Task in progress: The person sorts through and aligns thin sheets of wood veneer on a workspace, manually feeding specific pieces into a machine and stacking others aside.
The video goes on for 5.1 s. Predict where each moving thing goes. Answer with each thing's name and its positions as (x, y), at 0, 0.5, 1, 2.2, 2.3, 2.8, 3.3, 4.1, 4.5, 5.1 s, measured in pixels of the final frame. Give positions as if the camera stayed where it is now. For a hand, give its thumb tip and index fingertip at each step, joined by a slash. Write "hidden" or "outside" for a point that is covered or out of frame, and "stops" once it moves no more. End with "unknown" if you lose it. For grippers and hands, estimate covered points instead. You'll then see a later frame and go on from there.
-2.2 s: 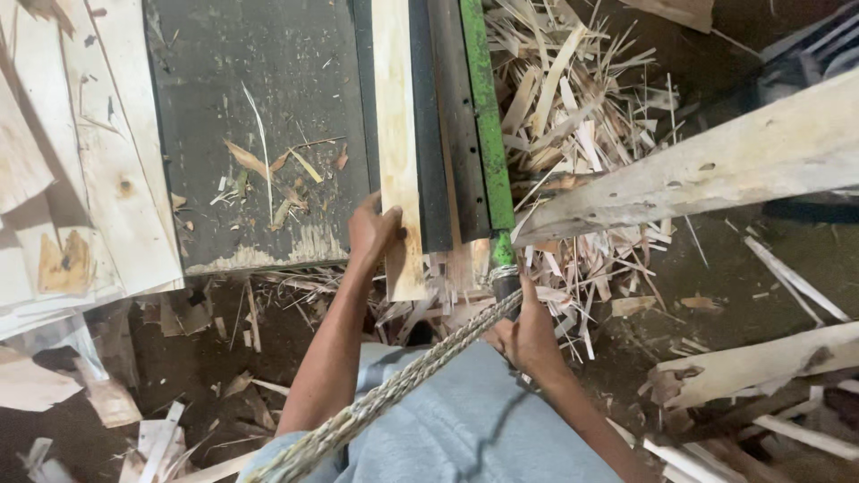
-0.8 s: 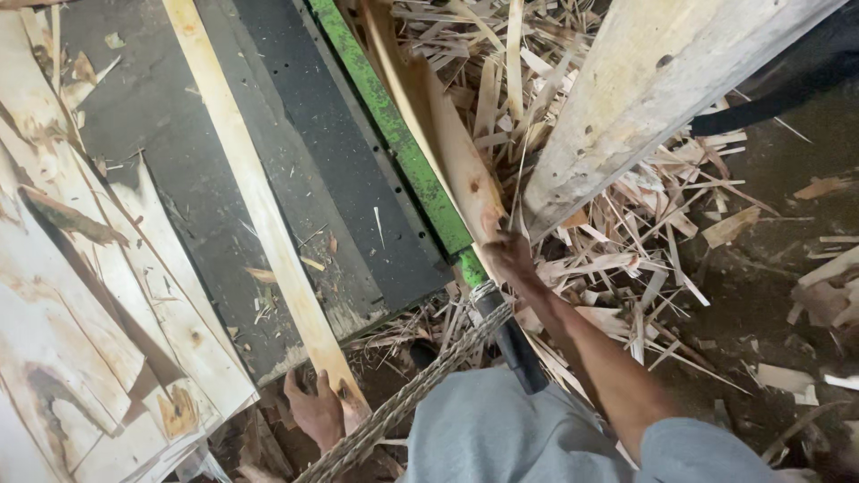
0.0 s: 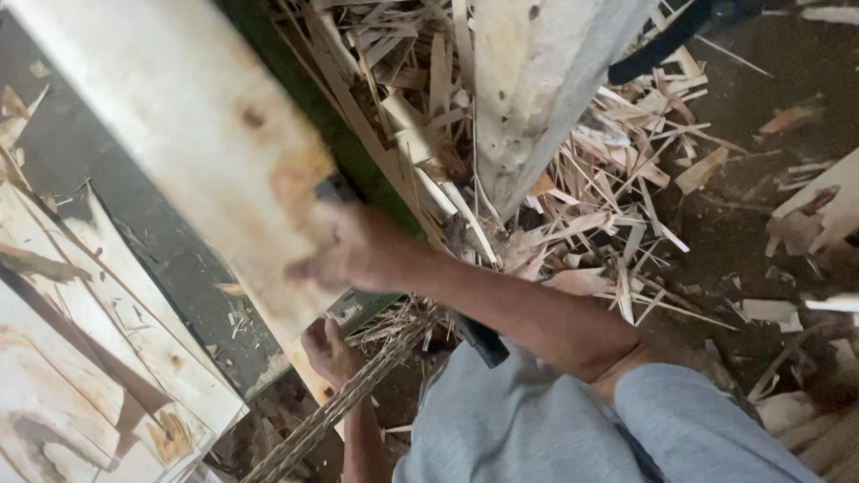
green cutter blade arm with black handle: (360, 164) (360, 164) (360, 164) (360, 164) (360, 164) (307, 116) (296, 140) (359, 134) (338, 149) (292, 166)
long veneer strip with a knot at one end: (306, 365) (177, 174) stops
wide veneer piece with orange-stained tip: (201, 134) (166, 228) stops
narrow plain veneer strip: hidden (360, 149) (346, 104) (312, 83) (288, 109) (210, 209) (269, 314) (214, 271) (254, 300) (234, 357)
left hand: (328, 320)/(319, 316) (329, 360)/(325, 357) (350, 370)/(347, 364) (269, 126)/(281, 108) (284, 127)/(270, 105) (236, 362)/(225, 335) (222, 390)/(218, 383) (154, 306)/(153, 304) (245, 367)/(236, 356) (300, 405)/(286, 388)
right hand: (304, 268)/(332, 254) (441, 253)/(434, 244) (416, 255)/(417, 249) (383, 257)/(375, 238) (362, 287)/(355, 271) (430, 250)/(440, 220) (404, 305)/(406, 222) (472, 268)/(476, 229) (454, 286)/(457, 256) (388, 424)/(383, 411)

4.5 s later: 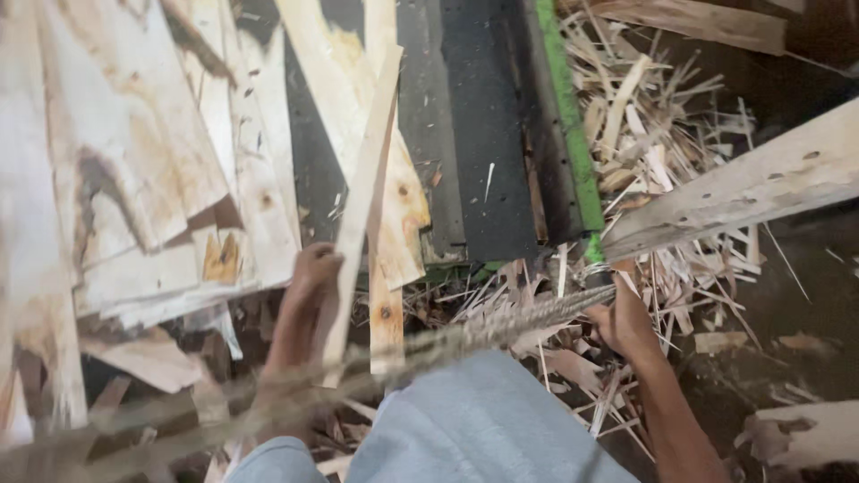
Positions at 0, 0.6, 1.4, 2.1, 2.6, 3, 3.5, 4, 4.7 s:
green cutter blade arm with black handle: (572, 134) (588, 113) stops
long veneer strip with a knot at one end: (381, 67) (381, 67) (381, 67) (381, 67) (381, 67) (381, 67) (381, 67) (416, 130) (397, 134)
narrow plain veneer strip: (360, 208) (348, 244) outside hidden hidden hidden hidden hidden hidden
left hand: (338, 259)/(331, 245) (387, 323)/(377, 300) outside outside/(133, 471) (206, 366)/(202, 342) (207, 299)/(203, 275) (203, 272)/(197, 248) (383, 231)/(374, 215) (299, 269)/(293, 256)
right hand: (585, 303)/(594, 280) (447, 387)/(437, 374) outside (373, 413)/(369, 385) (425, 295)/(437, 271) (413, 264)/(425, 250) (391, 291)/(408, 267) (435, 275)/(443, 279) (449, 284)/(443, 277)

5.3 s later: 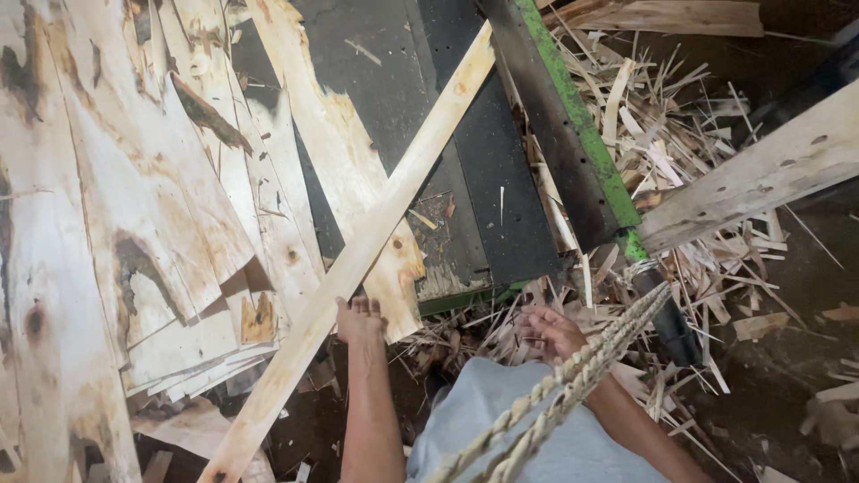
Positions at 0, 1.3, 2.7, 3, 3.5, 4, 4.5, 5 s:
green cutter blade arm with black handle: (591, 145) (598, 168) (549, 108) stops
long veneer strip with a knot at one end: (360, 255) (291, 222) (288, 323) (291, 292) (347, 295) (228, 362) hidden hidden
left hand: (336, 299)/(352, 301) (215, 246)/(209, 239) (248, 284)/(253, 280) (301, 277)/(288, 277) (404, 308)/(386, 290) (308, 358)/(270, 345) outside (288, 376)/(289, 363)
right hand: (533, 316)/(523, 311) (635, 321)/(644, 280) (520, 363)/(534, 314) (508, 370)/(506, 352) (542, 385)/(537, 366) (498, 336)/(493, 329) outside (343, 362)/(336, 332)

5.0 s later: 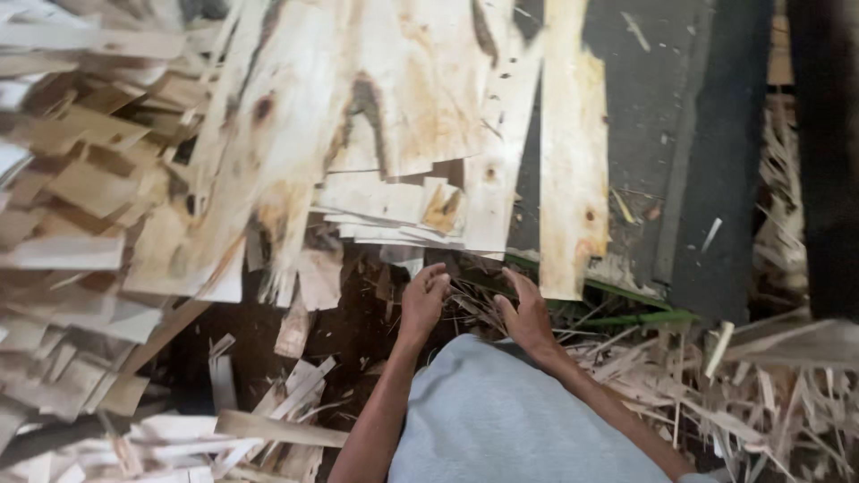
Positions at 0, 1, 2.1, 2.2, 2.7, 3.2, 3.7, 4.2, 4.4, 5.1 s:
green cutter blade arm with black handle: (829, 161) (829, 161) (858, 239) outside outside outside outside outside outside (818, 272)
wide veneer piece with orange-stained tip: (573, 134) (589, 160) (778, 228) (789, 231) (754, 235) (745, 220) (746, 219) (738, 225) (736, 229) (720, 240)
left hand: (444, 278)/(441, 268) (575, 231)/(576, 211) (737, 364)/(714, 319) (756, 365)/(735, 317) (714, 357)/(705, 334) (689, 328)/(678, 299) (703, 325)/(692, 296) (706, 323)/(693, 294) (702, 320)/(687, 292) (698, 316)/(685, 288)
right hand: (497, 297)/(506, 270) (581, 332)/(576, 321) outside/(820, 418) outside/(837, 410) outside outside (857, 438)/(852, 408) (848, 437)/(851, 408) (844, 435)/(844, 409) (786, 426)/(804, 403)

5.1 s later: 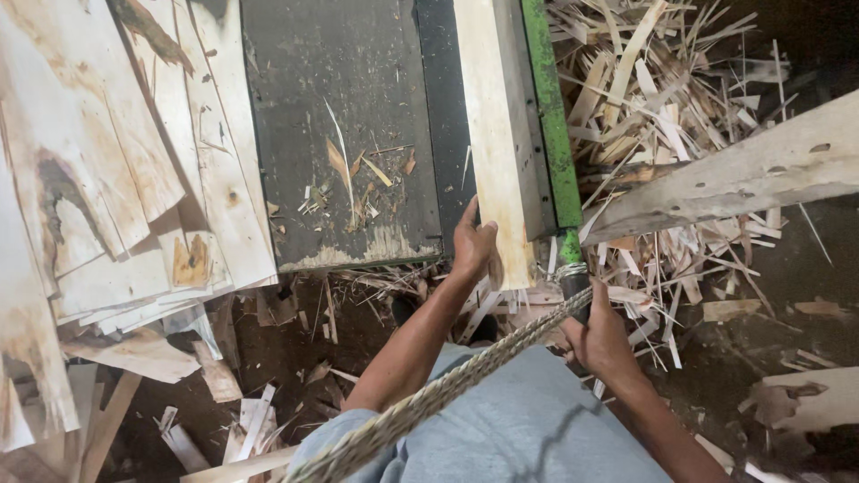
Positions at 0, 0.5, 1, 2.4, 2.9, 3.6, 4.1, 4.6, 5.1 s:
green cutter blade arm with black handle: (556, 134) (547, 136) (556, 141) (552, 89) (544, 57) (534, 85) (537, 91) (537, 108) (517, 127)
wide veneer piece with orange-stained tip: (491, 127) (490, 132) (492, 140) (403, 137) (404, 105) (243, 207) (262, 188) (269, 171) (264, 176)
left hand: (493, 224)/(478, 197) (497, 219)/(480, 191) (497, 220)/(479, 192) (376, 280)/(361, 256) (403, 150)/(381, 144) (303, 188)/(320, 199) (312, 176)/(310, 171) (323, 174)/(316, 167) (327, 179)/(321, 171)
right hand: (563, 316)/(585, 281) (573, 313)/(581, 277) (586, 314)/(594, 275) (567, 301)/(588, 271) (571, 300)/(594, 262) (571, 302)/(594, 252) (565, 308)/(596, 268) (582, 313)/(597, 264) (535, 308)/(555, 277)

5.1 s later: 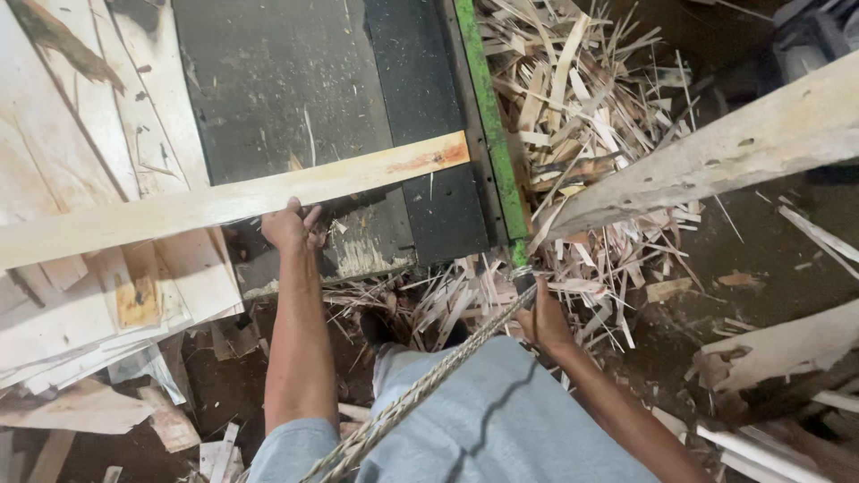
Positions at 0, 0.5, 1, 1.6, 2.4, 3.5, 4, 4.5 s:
green cutter blade arm with black handle: (491, 134) (558, 130) (558, 130) (558, 130) (558, 130) (558, 130) (558, 130) (543, 19)
wide veneer piece with orange-stained tip: (221, 204) (219, 242) (209, 276) outside hidden hidden hidden hidden
jagged veneer offcut with a knot: hidden (426, 169) (426, 169) (426, 169) (426, 169) (654, 50) outside (363, 25)
left hand: (292, 200)/(284, 193) (297, 249)/(288, 239) (338, 286)/(322, 271) outside (355, 283)/(353, 273) (403, 279)/(399, 269) (568, 66)/(553, 60) (359, 155)/(349, 136)
right hand: (519, 306)/(533, 274) (568, 251)/(546, 241) (492, 262)/(493, 258) outside (467, 292)/(476, 279) (556, 166)/(549, 163) (597, 180)/(587, 190) (583, 216)/(576, 192)

